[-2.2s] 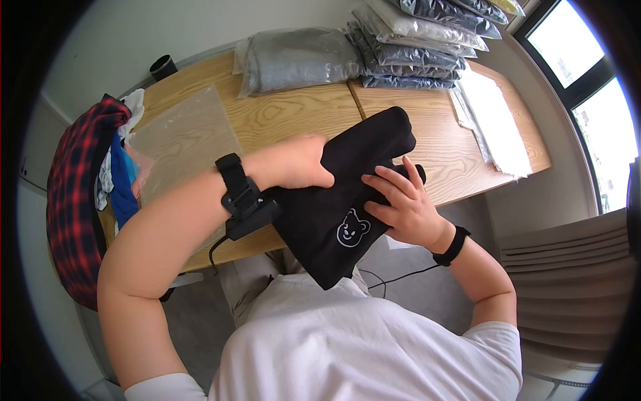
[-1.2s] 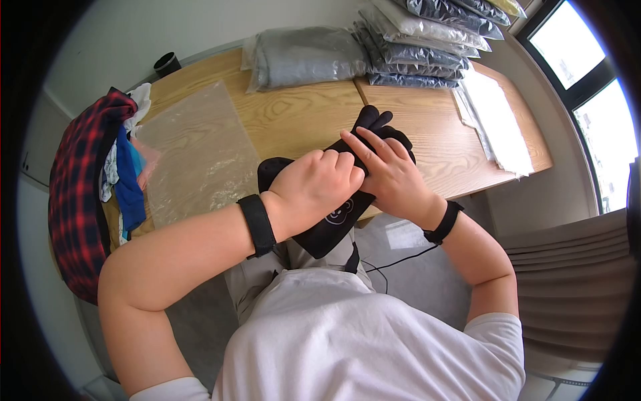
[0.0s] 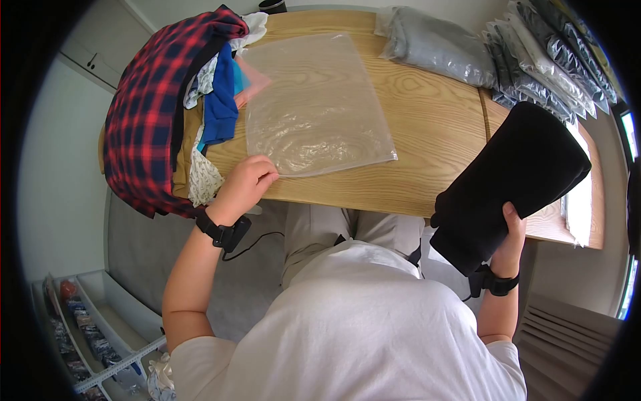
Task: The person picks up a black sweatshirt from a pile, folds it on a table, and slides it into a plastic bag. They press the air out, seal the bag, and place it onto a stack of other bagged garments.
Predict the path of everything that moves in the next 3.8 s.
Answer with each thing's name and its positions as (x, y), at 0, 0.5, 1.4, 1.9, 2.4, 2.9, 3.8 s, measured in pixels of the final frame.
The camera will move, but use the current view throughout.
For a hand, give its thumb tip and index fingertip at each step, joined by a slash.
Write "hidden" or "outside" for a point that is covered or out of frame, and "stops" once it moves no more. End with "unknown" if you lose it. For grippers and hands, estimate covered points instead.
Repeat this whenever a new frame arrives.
black sweatshirt with bear logo: (511, 182) (497, 176) (400, 169) (377, 130) (343, 101) (328, 119) (308, 104)
clear plastic zip bag: (316, 105) (323, 107) (330, 86) (332, 75) (337, 86) (319, 109) (316, 114)
left hand: (276, 176)/(273, 175) (285, 173)/(298, 166) (309, 160)/(327, 110) (372, 170)/(408, 136) (331, 191)/(356, 178) (281, 198)/(271, 177) (296, 206)/(289, 202)
right hand: (509, 205)/(503, 179) (493, 202)/(490, 174) (414, 196)/(416, 156) (373, 130)/(369, 99) (342, 110)/(366, 102) (316, 205)/(309, 144) (300, 164)/(284, 124)

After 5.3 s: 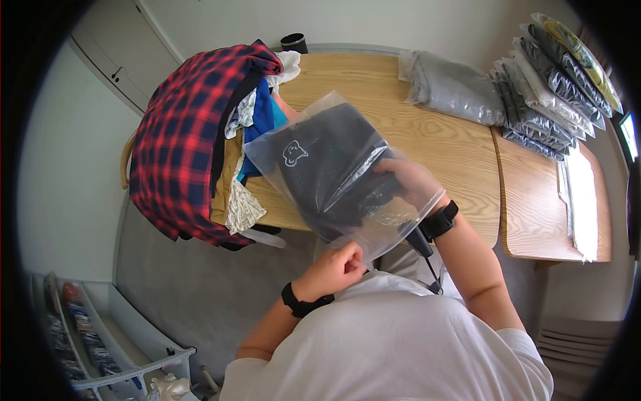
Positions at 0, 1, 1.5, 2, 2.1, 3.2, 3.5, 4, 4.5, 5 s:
black sweatshirt with bear logo: (330, 168) (385, 163) (396, 164) (383, 167) (385, 167) (380, 150) (381, 150) (370, 155) (368, 150) (362, 155)
clear plastic zip bag: (340, 178) (383, 168) (394, 156) (378, 157) (380, 155) (394, 161) (394, 161) (380, 164) (378, 161) (372, 161)
left hand: (357, 261)/(352, 255) (355, 84)/(352, 91) (358, 60)/(343, 56) (367, 221)/(353, 243) (367, 216)/(359, 239) (413, 253)/(408, 260) (409, 248)/(403, 259) (398, 251)/(392, 261) (395, 258)/(391, 265) (394, 256)/(392, 263)
right hand: (377, 165)/(369, 163) (424, 182)/(421, 164) (442, 176)/(429, 180) (415, 173)/(410, 174) (415, 172)/(412, 174) (409, 160)/(404, 160) (420, 171)/(416, 145) (369, 215)/(358, 177) (350, 202)/(345, 162) (355, 219)/(327, 198)

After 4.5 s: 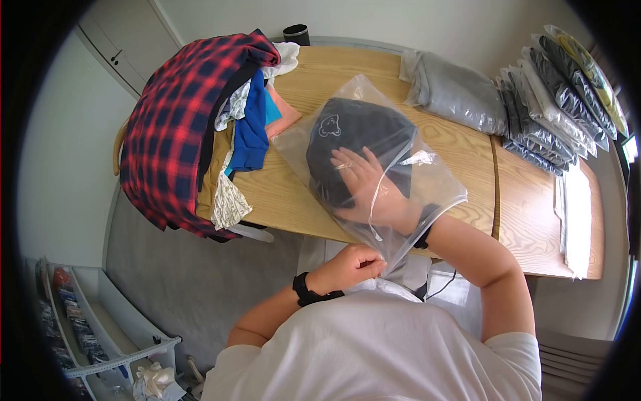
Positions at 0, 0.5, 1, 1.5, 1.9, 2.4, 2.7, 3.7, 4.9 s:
black sweatshirt with bear logo: (361, 152) (354, 158) (363, 152) (362, 156) (355, 165) (360, 162) (362, 167) (386, 152) (317, 142)
clear plastic zip bag: (371, 165) (364, 165) (381, 172) (378, 176) (378, 187) (386, 180) (378, 184) (393, 162) (332, 156)
left hand: (381, 267)/(376, 273) (380, 265)/(377, 271) (391, 274)/(383, 279) (376, 240)/(374, 256) (389, 277)/(379, 286) (330, 81)/(325, 90) (348, 94)/(345, 103) (381, 237)/(364, 252) (343, 241)/(362, 227)
right hand: (339, 206)/(336, 163) (343, 223)/(314, 200) (349, 190)/(356, 150) (389, 175)/(379, 178) (373, 197)/(358, 195) (398, 154)/(390, 153) (397, 170)/(391, 159) (399, 180)/(393, 176) (343, 140)/(343, 151)

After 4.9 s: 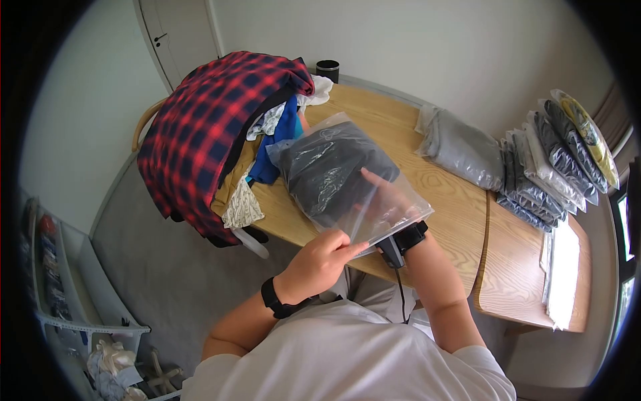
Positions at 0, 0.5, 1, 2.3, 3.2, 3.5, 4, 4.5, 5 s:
black sweatshirt with bear logo: (335, 170) (335, 178) (334, 175) (370, 169) (366, 171) (363, 169) (363, 168) (364, 169) (357, 172)
clear plastic zip bag: (349, 183) (345, 198) (343, 197) (372, 193) (372, 197) (367, 192) (367, 188) (366, 192) (361, 198)
left hand: (346, 253)/(365, 243) (322, 259)/(336, 250) (377, 268)/(378, 255) (383, 278)/(393, 267) (351, 254)/(348, 249) (351, 255)/(348, 250) (356, 260)/(356, 252) (346, 261)/(346, 255) (347, 272)/(350, 264)
right hand: (359, 173)/(355, 183) (372, 179)/(365, 193) (365, 189)/(367, 184) (347, 176)/(342, 184) (346, 174)/(353, 166) (335, 176)/(333, 150) (319, 166)/(317, 147) (321, 170)/(323, 148) (333, 219)/(319, 190)

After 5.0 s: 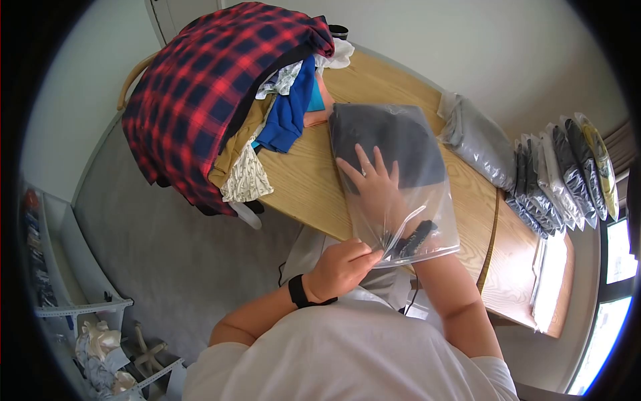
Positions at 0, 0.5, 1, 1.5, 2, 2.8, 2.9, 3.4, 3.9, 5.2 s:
clear plastic zip bag: (394, 180) (392, 170) (391, 173) (390, 171) (390, 171) (391, 173) (391, 174) (390, 174) (390, 172) (388, 198)
left hand: (375, 262)/(381, 256) (368, 238)/(372, 231) (376, 246)/(380, 239) (379, 245)/(381, 240) (379, 248)/(380, 242) (384, 250)/(385, 245) (383, 250)/(384, 244) (382, 257)/(386, 251) (380, 257)/(386, 250) (314, 208)/(311, 207)
right hand: (352, 196)/(341, 163) (367, 182)/(362, 167) (349, 173)/(356, 159) (346, 154)/(363, 147) (351, 152)/(358, 146) (351, 165)/(351, 133) (347, 168)/(348, 137) (339, 170)/(346, 134) (333, 171)/(330, 140) (441, 302)/(421, 295)

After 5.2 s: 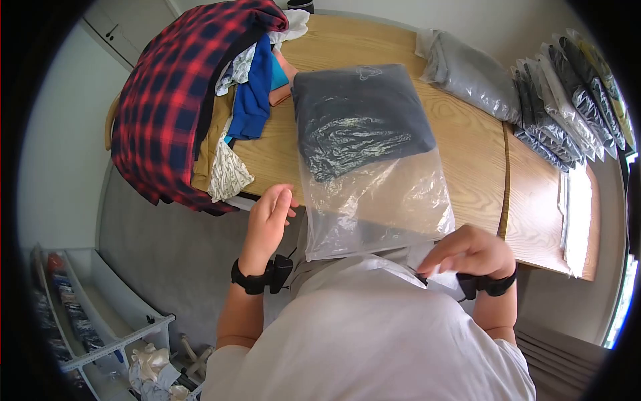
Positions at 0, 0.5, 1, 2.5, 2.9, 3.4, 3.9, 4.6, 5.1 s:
black sweatshirt with bear logo: (361, 118) (366, 124) (370, 129) (391, 156) (388, 158) (389, 150) (389, 156) (391, 159) (396, 156)
clear plastic zip bag: (371, 160) (369, 163) (373, 170) (392, 166) (387, 168) (388, 162) (387, 166) (391, 173) (396, 170)
left hand: (289, 191)/(292, 189) (314, 188)/(307, 200) (317, 219)/(333, 202) (389, 213)/(405, 161) unknown
right hand: (445, 272)/(424, 266) (428, 187)/(429, 189) (436, 204)/(426, 182) (407, 184)/(415, 159) (406, 188)/(408, 156) (405, 186)/(407, 154) (406, 185)/(408, 154) (449, 172)/(460, 150) (465, 172)/(460, 176)

